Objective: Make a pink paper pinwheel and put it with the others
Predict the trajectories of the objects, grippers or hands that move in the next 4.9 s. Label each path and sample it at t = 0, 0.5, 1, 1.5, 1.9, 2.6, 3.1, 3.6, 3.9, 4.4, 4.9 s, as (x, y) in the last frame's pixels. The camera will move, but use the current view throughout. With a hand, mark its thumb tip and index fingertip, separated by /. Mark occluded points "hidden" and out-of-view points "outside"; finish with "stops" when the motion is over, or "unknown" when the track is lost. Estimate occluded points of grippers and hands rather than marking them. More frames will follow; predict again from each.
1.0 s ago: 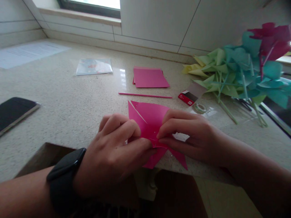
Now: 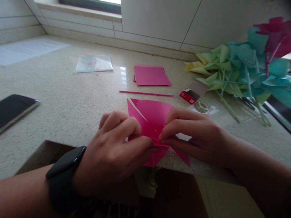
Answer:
pink paper pinwheel: (155, 131) (155, 131) (154, 131) (154, 131) (154, 131) (153, 130) (155, 127) (156, 127) (161, 134) (165, 139) (163, 131)
left hand: (150, 143)/(149, 145) (150, 142)/(149, 145) (150, 143)/(148, 147) (149, 144)/(147, 148) (149, 143)/(145, 148) (150, 142)/(148, 142) (148, 133)/(149, 131) (150, 136)/(150, 136) (155, 144)/(157, 144) (158, 149)/(160, 149) (156, 138)/(156, 139)
right hand: (165, 141)/(163, 143) (165, 140)/(162, 143) (163, 137)/(162, 141) (164, 139)/(162, 142) (163, 140)/(161, 144) (162, 148)/(164, 146) (160, 134)/(161, 133) (175, 109)/(172, 111) (165, 106)/(163, 99) (163, 113)/(162, 108) (168, 111)/(165, 104)

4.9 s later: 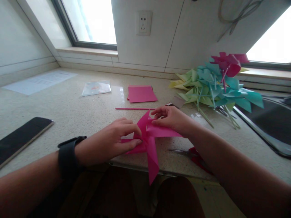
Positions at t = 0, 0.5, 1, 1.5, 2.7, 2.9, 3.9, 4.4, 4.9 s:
pink paper pinwheel: (146, 137) (148, 133) (145, 131) (144, 131) (142, 131) (142, 131) (140, 123) stops
left hand: (139, 142)/(140, 143) (139, 141)/(139, 143) (141, 141)/(141, 141) (142, 140)/(141, 140) (140, 138)/(139, 137) (140, 138)/(139, 137) (139, 130)/(127, 107) (142, 129)/(143, 120) (141, 130)/(144, 124)
right hand: (151, 122)/(150, 116) (159, 119)/(156, 118) (159, 120)/(153, 119) (147, 123)/(146, 121) (145, 131)/(143, 130) (145, 131)/(144, 130) (149, 128)/(149, 123) (151, 124)/(152, 122) (149, 124)/(157, 111)

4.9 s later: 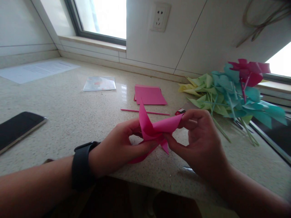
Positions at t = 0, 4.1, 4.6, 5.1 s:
pink paper pinwheel: (155, 131) hidden hidden (174, 141)

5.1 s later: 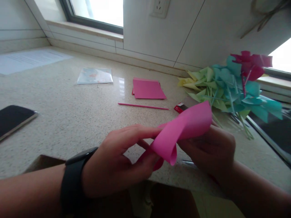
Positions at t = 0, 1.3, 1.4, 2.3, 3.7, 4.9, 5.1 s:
pink paper pinwheel: (174, 136) (175, 131) (175, 130) (176, 136) (181, 160) (167, 134) (162, 135)
right hand: (174, 135)/(175, 137) (174, 128)/(171, 130) (174, 129)/(170, 129) (175, 132)/(171, 133) unknown

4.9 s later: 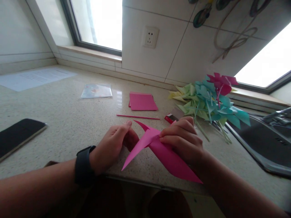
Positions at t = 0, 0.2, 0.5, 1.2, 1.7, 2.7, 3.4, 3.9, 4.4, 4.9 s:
pink paper pinwheel: (154, 139) (150, 140) (148, 141) (144, 136) (141, 132) (139, 131) stops
thin pink stick: (138, 117) (138, 117) (138, 117) (138, 117) (138, 117) (138, 117) (138, 117) (138, 117) (142, 111) (159, 109)
red-handled scissors: (188, 165) (188, 165) (188, 165) (188, 165) (188, 165) (188, 165) (186, 138) (186, 135) (187, 133) (187, 133)
left hand: (133, 121)/(138, 144) (145, 129)/(147, 146) (148, 142)/(153, 141) (147, 136)/(149, 137) (143, 133)/(142, 133) (140, 132)/(140, 129) (139, 130)/(139, 128) (140, 132)/(140, 130) (141, 132)/(141, 130) (139, 129)/(139, 127)
right hand: (166, 140)/(161, 143) (160, 145)/(157, 147) (157, 149)/(152, 152) (157, 137)/(151, 136) (153, 135)/(151, 133) (186, 155)/(188, 151) (189, 138)/(186, 137) (157, 117)/(155, 118) (150, 116)/(150, 118) (160, 110)/(160, 115)

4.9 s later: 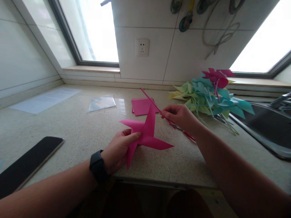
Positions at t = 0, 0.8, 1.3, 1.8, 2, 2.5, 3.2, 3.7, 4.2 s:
pink paper pinwheel: (144, 134) (130, 118) (134, 123) (139, 128) (141, 129) stops
thin pink stick: (161, 111) (165, 113) (168, 114) (165, 121) (157, 126) (152, 129) stops
left hand: (144, 133)/(144, 131) (130, 119)/(128, 119) (135, 123)/(134, 122) (140, 128)/(140, 129) (140, 129)/(141, 129) (144, 135)/(143, 133) (143, 141)/(143, 133) (144, 142)/(143, 133) (143, 143)/(142, 130)
right hand: (161, 112)/(162, 117) (152, 123)/(151, 122) (161, 109)/(159, 110) (157, 120)/(155, 121) (151, 129)/(150, 130) (149, 138)/(147, 136) stops

